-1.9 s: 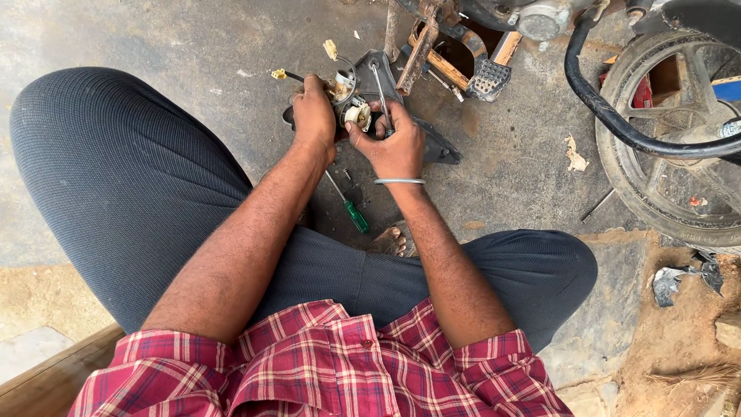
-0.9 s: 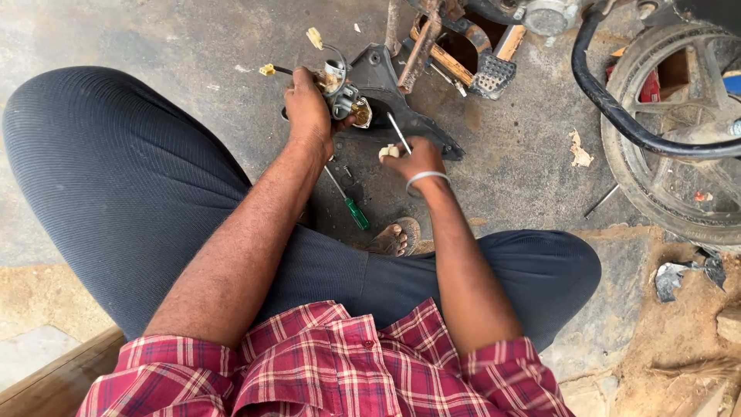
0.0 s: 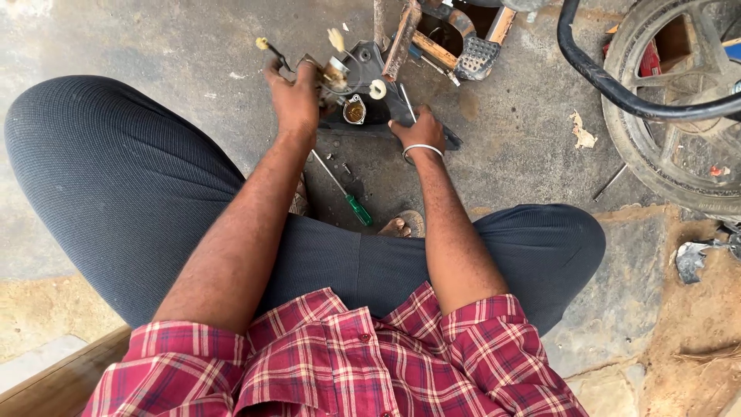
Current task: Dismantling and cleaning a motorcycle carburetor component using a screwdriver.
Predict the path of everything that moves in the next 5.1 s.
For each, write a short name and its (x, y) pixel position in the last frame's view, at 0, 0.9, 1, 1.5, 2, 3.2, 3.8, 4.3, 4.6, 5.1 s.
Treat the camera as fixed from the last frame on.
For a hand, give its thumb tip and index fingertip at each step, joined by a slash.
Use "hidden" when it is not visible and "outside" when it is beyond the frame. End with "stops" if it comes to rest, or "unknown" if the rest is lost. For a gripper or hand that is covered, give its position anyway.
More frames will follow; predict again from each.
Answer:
metal carburetor body with wires: (329, 79) (334, 74) (335, 71) (333, 56) (353, 56) (316, 25) (297, 16) (326, 27) (342, 43) (322, 36)
blue-handled screwdriver: (411, 112) (400, 124) (403, 123) (396, 147) (463, 113) (373, 140) (362, 123) (372, 136) (370, 140) (364, 148)
left hand: (309, 65)/(278, 57) (308, 55)/(297, 51) (307, 49)/(320, 51) (296, 31)/(338, 32) (325, 34)/(371, 29) (281, 16)/(321, 14) (266, 7)/(304, 12) (289, 11)/outside (310, 22)/(299, 5) (287, 19)/(283, 2)
right hand: (389, 125)/(415, 110) (402, 142)/(409, 126) (406, 139)/(406, 122) (405, 163)/(398, 145) (464, 115)/(453, 112) (377, 158)/(389, 157) (383, 152)/(380, 129) (379, 152)/(378, 134) (370, 149)/(378, 135) (381, 175)/(374, 174)

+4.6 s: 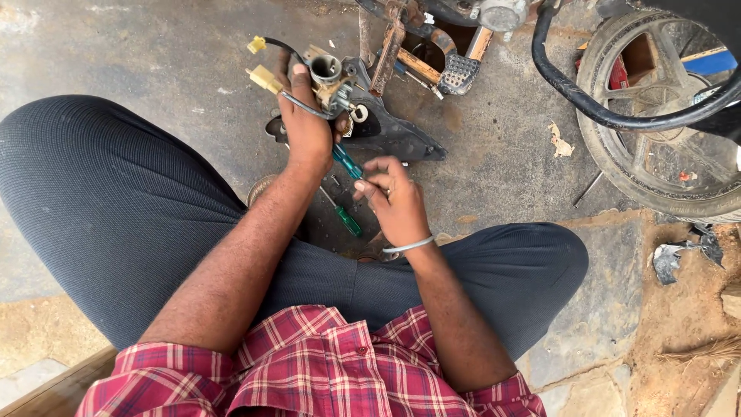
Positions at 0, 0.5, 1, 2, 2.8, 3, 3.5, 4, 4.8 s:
metal carburetor body with wires: (329, 83) (309, 77) (316, 85) (351, 89) (354, 96) (342, 94) (345, 101) (348, 103) (341, 98)
blue-handled screwdriver: (359, 176) (353, 184) (356, 184) (443, 142) (427, 159) (397, 186) (389, 179) (387, 180) (382, 181)
left hand: (297, 66)/(286, 47) (274, 64)/(270, 44) (282, 73)/(282, 59) (324, 66)/(322, 54) (352, 72)/(353, 59) (331, 62)/(341, 63) (331, 63)/(343, 70) (337, 69)/(341, 69) (356, 80)/(340, 56)
right hand: (359, 184)/(367, 170) (370, 210)/(364, 207) (364, 202)/(366, 194) (447, 198)/(453, 169) (433, 178)/(431, 159) (413, 206)/(404, 189) (397, 202)/(397, 180) (394, 202)/(392, 180) (395, 198)/(387, 181)

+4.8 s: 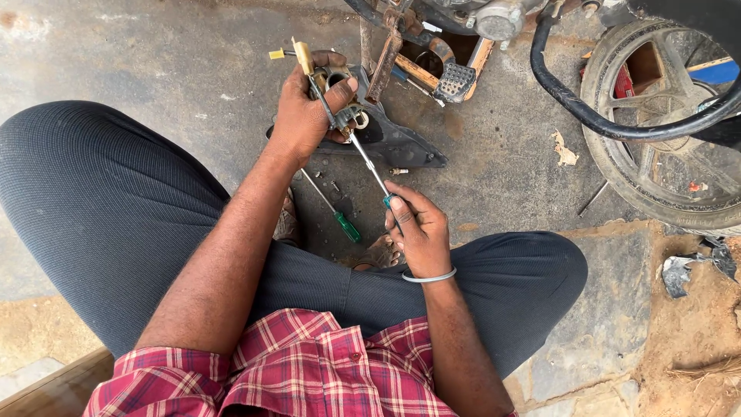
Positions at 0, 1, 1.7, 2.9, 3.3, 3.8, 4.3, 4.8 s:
metal carburetor body with wires: (339, 102) (342, 104) (346, 109) (336, 110) (345, 112) (346, 114) (371, 137) (386, 153)
blue-handled screwdriver: (381, 185) (381, 187) (379, 193) (384, 190) (393, 183) (390, 185) (434, 185) (431, 176)
left hand: (354, 83)/(340, 60) (360, 91)/(342, 63) (365, 94)/(348, 80) (350, 98)/(336, 88) (360, 105)/(341, 90) (361, 103)/(342, 92) (370, 114)/(363, 120) (382, 126)/(380, 135)
right hand: (394, 202)/(386, 185) (398, 201)/(387, 187) (398, 199)/(368, 213) (403, 203)/(389, 196) (398, 204)/(411, 192) (390, 205)/(411, 196) (414, 173)/(409, 189) (398, 176)/(403, 171)

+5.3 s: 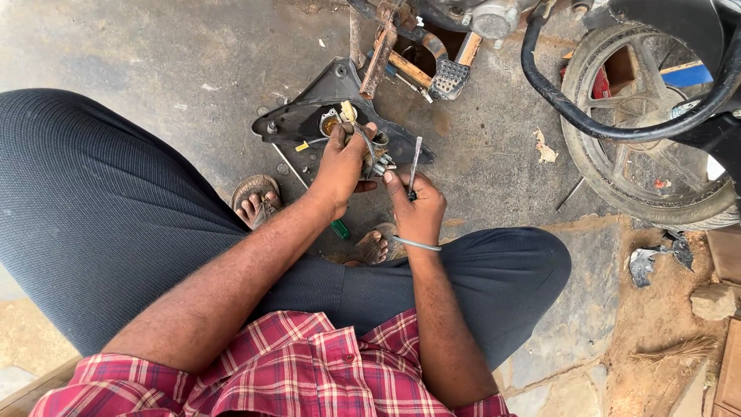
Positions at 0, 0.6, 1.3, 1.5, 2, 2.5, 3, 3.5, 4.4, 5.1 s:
metal carburetor body with wires: (373, 154) (371, 155) (375, 157) (375, 155) (329, 117) (335, 116) (338, 117) (356, 134) (371, 153) (372, 156)
blue-handled screwdriver: (413, 176) (411, 172) (414, 173) (420, 170) (425, 176) (423, 181) (428, 180) (436, 188) (405, 192) (438, 184)
small brass jet: (390, 171) (389, 176) (391, 173) (393, 177) (392, 165) (402, 170) (411, 173) (383, 182) (364, 183) (407, 177)
left hand: (370, 128)/(366, 133) (369, 125)/(367, 132) (368, 125)/(368, 131) (369, 123)/(370, 130) (305, 80)/(319, 92) (309, 80)/(325, 92) (311, 81)/(326, 93) (340, 102)/(351, 116) (363, 123)/(366, 131) (365, 124)/(366, 136)
right hand: (388, 175)/(389, 181) (384, 180)/(391, 175) (388, 179)/(391, 182) (389, 184)/(397, 177) (400, 172)/(401, 166) (413, 174)/(406, 168) (422, 176)/(413, 169) (394, 188)/(399, 179) (373, 191)/(378, 179) (425, 180)/(416, 170)

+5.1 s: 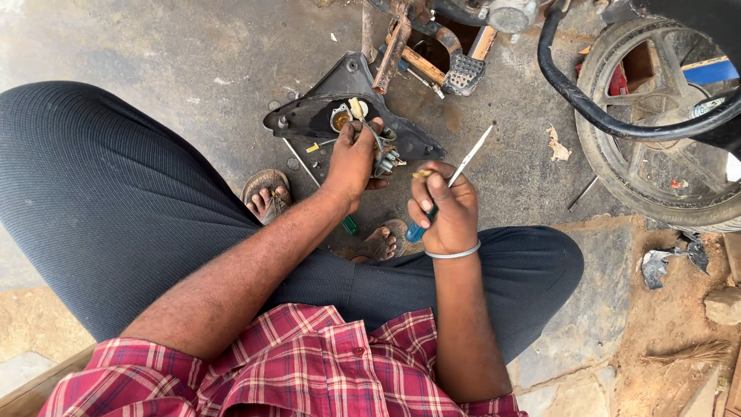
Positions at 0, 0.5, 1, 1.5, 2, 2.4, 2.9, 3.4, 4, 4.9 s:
metal carburetor body with wires: (383, 152) (382, 154) (382, 157) (379, 158) (381, 158) (383, 147) (318, 70) (321, 72) (325, 83) (340, 84)
blue-handled screwdriver: (452, 183) (458, 188) (411, 205) (377, 203) (412, 190) (446, 185) (425, 162) (362, 133) (376, 133) (397, 165)
small brass jet: (420, 175) (441, 184) (375, 186) (378, 184) (381, 182) (408, 162) (393, 163) hidden hidden hidden
left hand: (378, 120)/(378, 132) (378, 123)/(377, 135) (391, 137)/(381, 143) (392, 145)/(375, 150) (392, 141)/(383, 147) (390, 124)/(384, 134) (261, 33)/(327, 38) (276, 33)/(333, 45) (289, 41)/(329, 58) (313, 43)/(340, 60)
right hand: (438, 178)/(430, 168) (446, 190)/(441, 177) (384, 192)/(390, 182) (375, 200)/(377, 190) (391, 185)/(396, 177) (418, 171)/(423, 167) (397, 170)/(401, 163) (349, 143)/(354, 136) (363, 142)/(371, 137) (395, 188)/(401, 165)

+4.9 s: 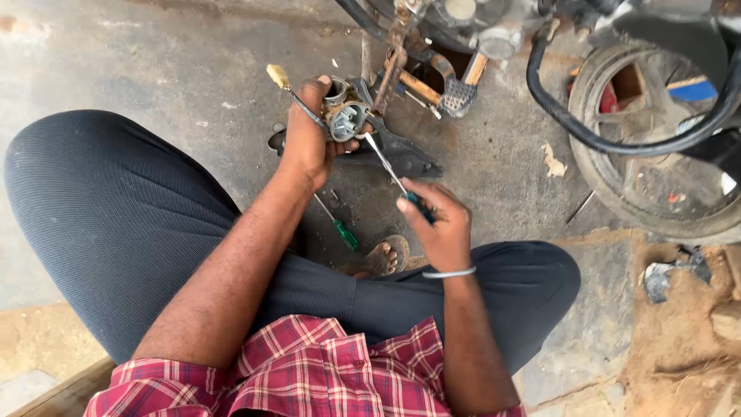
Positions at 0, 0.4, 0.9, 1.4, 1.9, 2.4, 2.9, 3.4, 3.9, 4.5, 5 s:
left hand: (319, 77)/(344, 91) (332, 82)/(338, 90) (346, 88)/(342, 90) (354, 95)/(345, 91) (356, 96)/(339, 86) (347, 91)/(333, 82) (348, 90)/(338, 87) (347, 90)/(326, 82) (351, 97)/(338, 88) (350, 98)/(333, 80) (341, 95)/(336, 92)
right hand: (399, 206)/(404, 184) (401, 201)/(404, 183) (399, 202)/(402, 187) (400, 203)/(403, 187) (423, 203)/(414, 186) (418, 200)/(415, 184) (409, 204)/(412, 188) (411, 201)/(412, 188) (405, 204)/(396, 199) (398, 204)/(401, 193) (405, 196)/(414, 180)

